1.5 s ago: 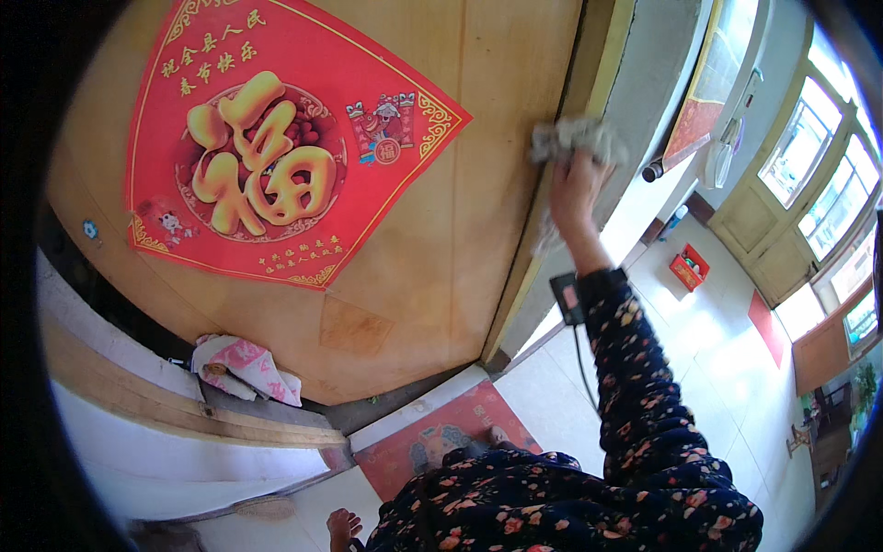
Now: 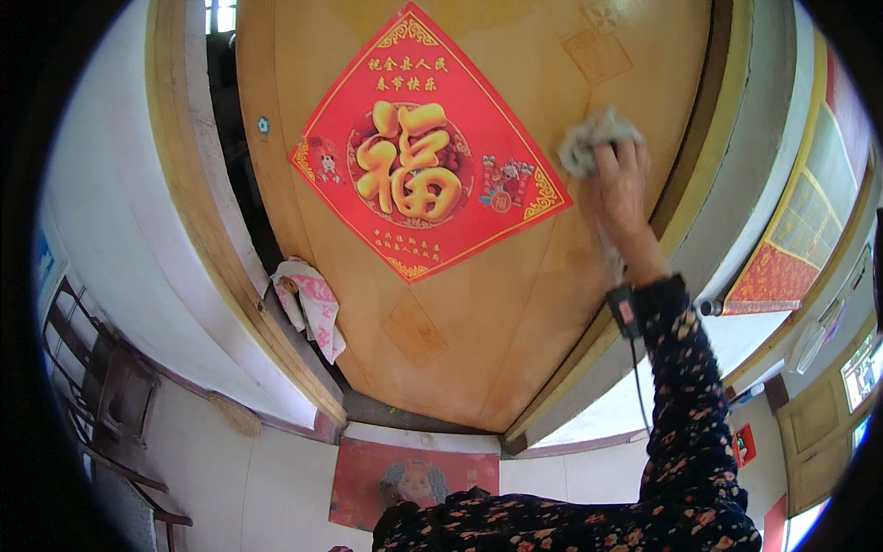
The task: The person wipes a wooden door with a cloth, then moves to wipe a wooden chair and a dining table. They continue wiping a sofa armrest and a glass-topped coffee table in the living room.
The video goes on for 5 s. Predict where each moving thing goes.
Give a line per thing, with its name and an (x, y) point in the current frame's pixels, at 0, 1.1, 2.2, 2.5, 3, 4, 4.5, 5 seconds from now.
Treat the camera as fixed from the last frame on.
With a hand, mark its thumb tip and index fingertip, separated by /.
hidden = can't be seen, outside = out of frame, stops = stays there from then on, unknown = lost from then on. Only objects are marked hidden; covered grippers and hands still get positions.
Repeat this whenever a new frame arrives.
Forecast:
grey-beige cleaning cloth: (596, 142) (420, 408) (440, 405) (426, 411) (308, 282) (420, 356) (318, 262) (370, 342)
left hand: (355, 537)/(356, 534) (434, 431)/(429, 412) (405, 429)/(437, 424) (408, 412)/(429, 401) (309, 276)/(313, 273) (405, 340)/(408, 338) (338, 267)/(331, 259) (360, 325)/(367, 330)
right hand: (600, 170)/(591, 144) (438, 409)/(427, 398) (451, 410)/(439, 395) (451, 430)/(437, 415) (654, 258)/(655, 236) (641, 241)/(637, 223) (645, 242)/(646, 227) (646, 241)/(647, 224)

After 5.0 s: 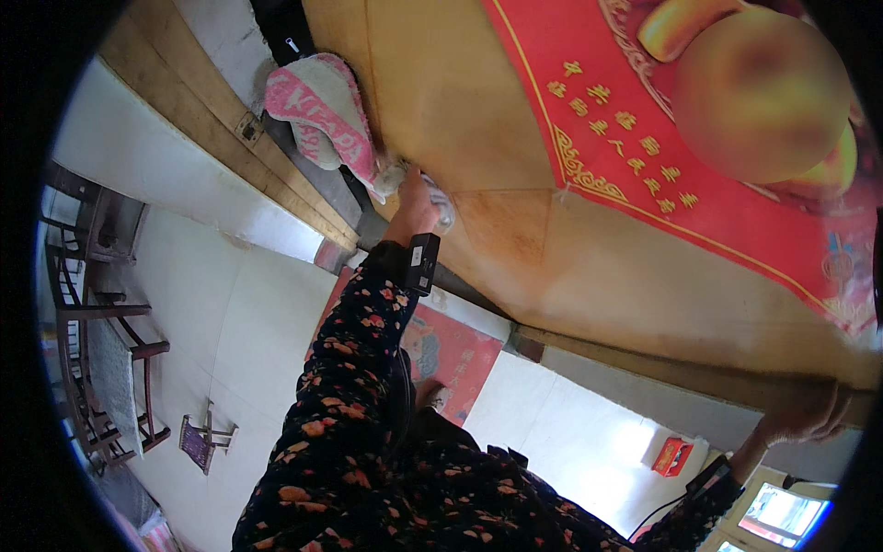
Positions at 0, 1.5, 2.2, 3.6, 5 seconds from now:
grey-beige cleaning cloth: (421, 193) (465, 216) (733, 312) (591, 343) (691, 385)
left hand: (415, 163)/(423, 174) (483, 205)/(473, 197) (715, 336)/(739, 324) (599, 325)/(602, 321) (646, 367)/(657, 340)
right hand: (824, 385)/(839, 376) (825, 383)/(830, 364) (816, 380)/(825, 364) (825, 394)/(827, 386) (707, 424)/(723, 396)

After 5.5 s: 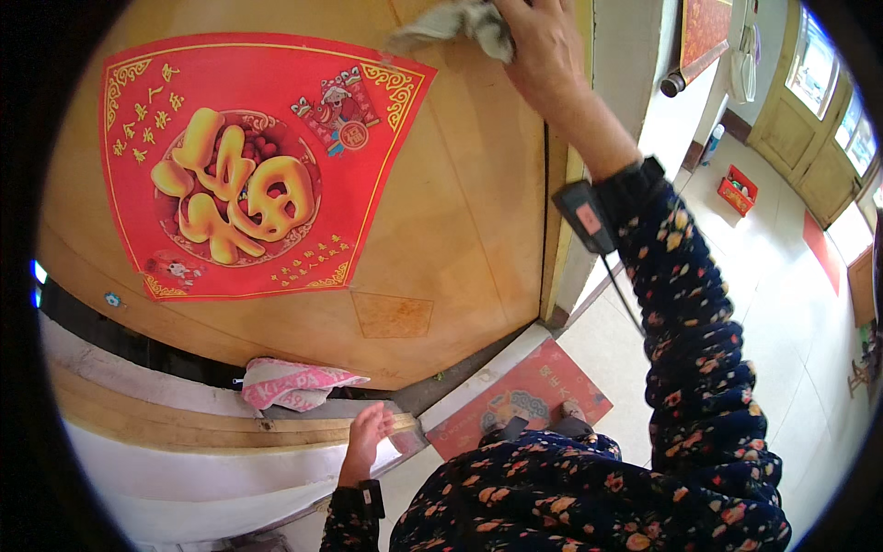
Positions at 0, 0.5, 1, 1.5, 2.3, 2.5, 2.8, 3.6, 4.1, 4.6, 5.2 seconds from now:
grey-beige cleaning cloth: (462, 26) (529, 223) (536, 145) (556, 224) (556, 251) (555, 240) (552, 204) (270, 420) hidden (233, 447) hidden
left hand: (378, 412)/(383, 406) (395, 445)/(400, 447) (398, 452)/(401, 446) (441, 498)/(444, 494) (524, 542)/(522, 539) (508, 536)/(507, 531) (475, 533)/(473, 527) outside outside outside outside
right hand: (503, 29)/(500, 7) (534, 235)/(530, 215) (563, 165)/(549, 147) (574, 261)/(570, 250) (567, 272)/(566, 269) (575, 256)/(571, 252) (563, 218)/(555, 213) (251, 394)/(247, 396) unknown

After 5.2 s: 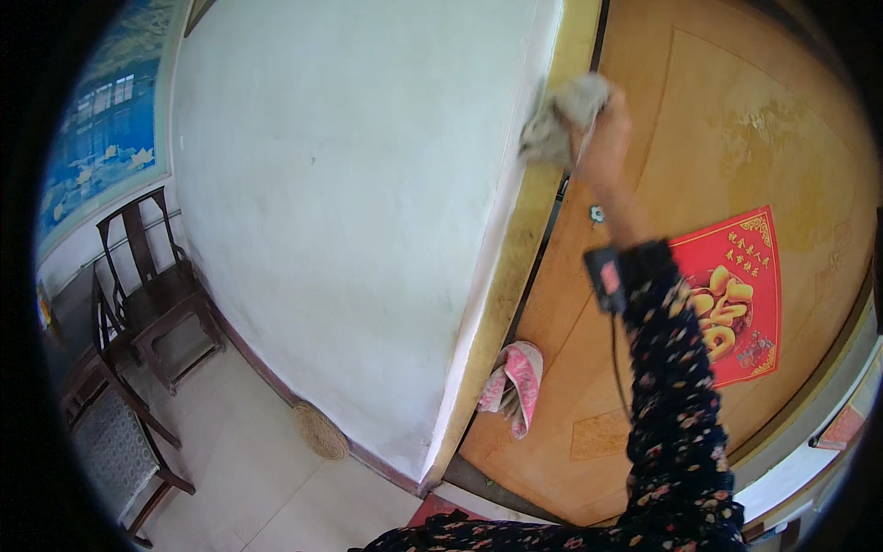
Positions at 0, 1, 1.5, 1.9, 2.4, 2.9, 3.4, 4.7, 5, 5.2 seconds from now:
grey-beige cleaning cloth: (563, 120) hidden hidden hidden hidden (489, 370) (467, 426) (552, 104) (516, 230) (494, 298)

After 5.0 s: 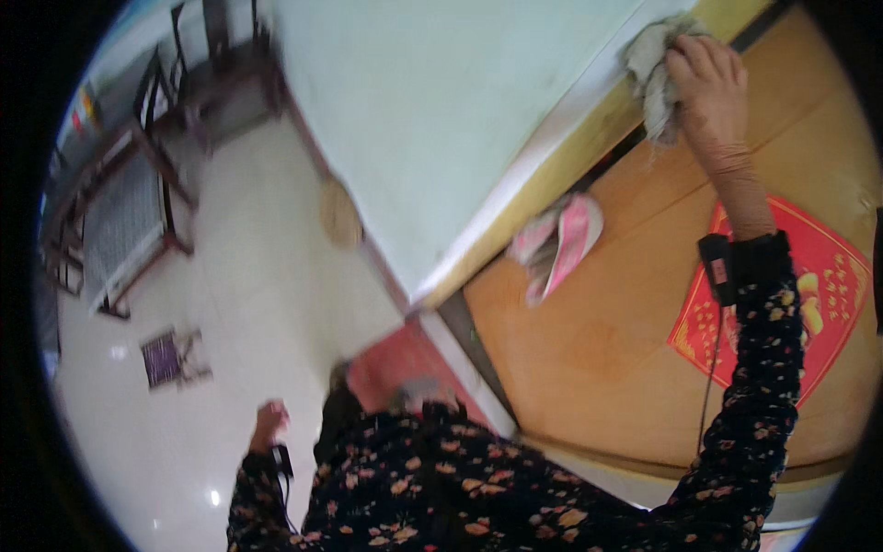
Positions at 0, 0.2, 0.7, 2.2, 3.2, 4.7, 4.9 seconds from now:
grey-beige cleaning cloth: (657, 72) (599, 129) (499, 262) (534, 374) (665, 253) (591, 385) (546, 300)
left hand: (283, 412)/(281, 412) (305, 449)/(305, 441) (305, 490)/(304, 484) (267, 437)/(268, 438) (296, 406)/(294, 410) (284, 448)/(284, 443) (285, 453)/(286, 449)
right hand: (688, 80)/(674, 53) (615, 132)/(606, 113) (511, 262)/(502, 252) (538, 383)/(545, 374) (676, 270)/(678, 260) (592, 386)/(595, 378) (554, 307)/(560, 291)

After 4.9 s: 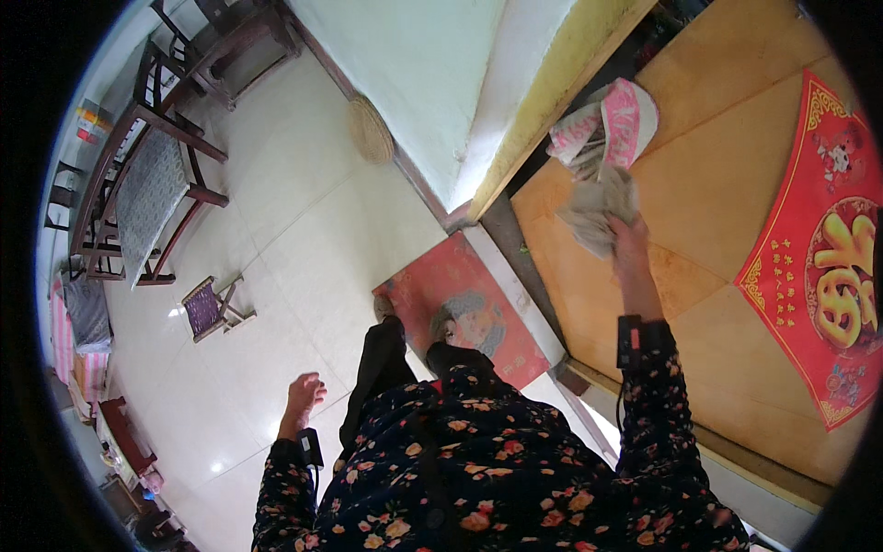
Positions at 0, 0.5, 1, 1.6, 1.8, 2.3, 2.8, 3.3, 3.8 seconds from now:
grey-beige cleaning cloth: (599, 210) (541, 170) (631, 59) (541, 87) outside (509, 248) (393, 156) (274, 112) (229, 48)
left hand: (316, 380)/(318, 375) (290, 382)/(293, 381) (236, 313)/(239, 309) (297, 320)/(298, 314) (305, 341)/(304, 335) (315, 379)/(310, 375) (245, 339)/(249, 338) (244, 340)/(248, 339) (203, 274)/(208, 275)
right hand: (608, 218)/(615, 201) (542, 162)/(557, 151) (609, 69)/(643, 66) (578, 111)/(585, 78) (665, 11)/outside (521, 241)/(525, 229) (409, 140)/(391, 141) (284, 78)/(271, 88) (247, 23)/(236, 32)

